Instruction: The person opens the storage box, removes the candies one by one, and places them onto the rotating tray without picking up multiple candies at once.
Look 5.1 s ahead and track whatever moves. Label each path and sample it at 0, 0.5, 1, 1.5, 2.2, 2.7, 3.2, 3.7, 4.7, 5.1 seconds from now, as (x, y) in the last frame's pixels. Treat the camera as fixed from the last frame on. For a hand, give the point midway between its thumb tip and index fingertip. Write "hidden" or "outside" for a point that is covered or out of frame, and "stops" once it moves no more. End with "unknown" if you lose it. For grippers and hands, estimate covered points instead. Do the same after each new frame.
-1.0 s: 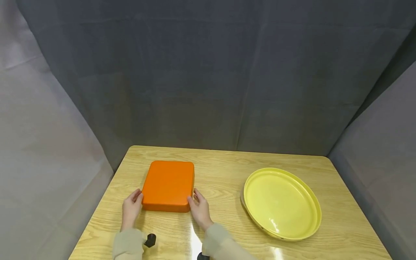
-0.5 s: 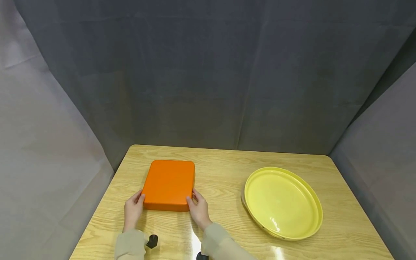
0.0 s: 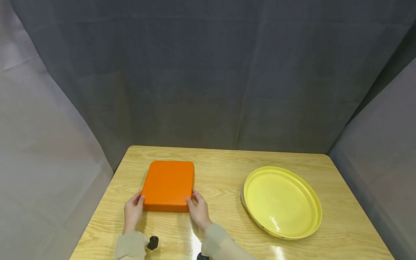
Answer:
orange square lid: (168, 183) (172, 183) (180, 184) (188, 186) (198, 188) (202, 190) (204, 192) stops
orange square storage box: (169, 189) (173, 190) (180, 191) (188, 192) (198, 194) (202, 197) (204, 198) stops
left hand: (151, 192) (155, 192) (163, 193) (171, 195) (180, 198) (184, 200) (187, 202) (187, 203) (187, 186) (191, 180)
right hand: (197, 192) (201, 192) (208, 193) (217, 195) (227, 199) (232, 201) (234, 203) (235, 204) (234, 187) (233, 181)

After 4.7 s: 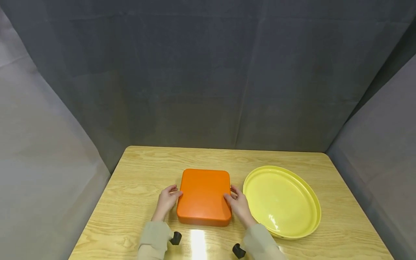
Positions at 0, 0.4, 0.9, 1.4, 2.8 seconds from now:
left hand: (186, 187) (189, 180) stops

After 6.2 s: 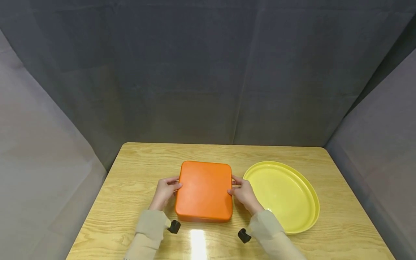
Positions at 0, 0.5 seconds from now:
orange square lid: (205, 189) (195, 189)
left hand: (188, 180) (179, 179)

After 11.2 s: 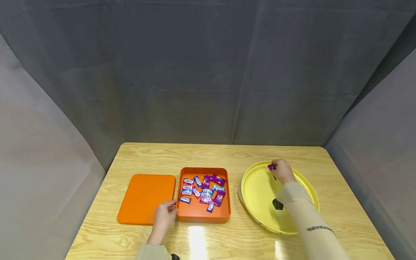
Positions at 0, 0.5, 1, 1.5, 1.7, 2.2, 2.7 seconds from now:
purple wrapped candy: (273, 170) (276, 176) (275, 176) (275, 175) (274, 175) (276, 177) (278, 178)
right hand: (276, 166) (279, 171) (279, 173) (278, 173) (277, 169) (261, 155) unknown

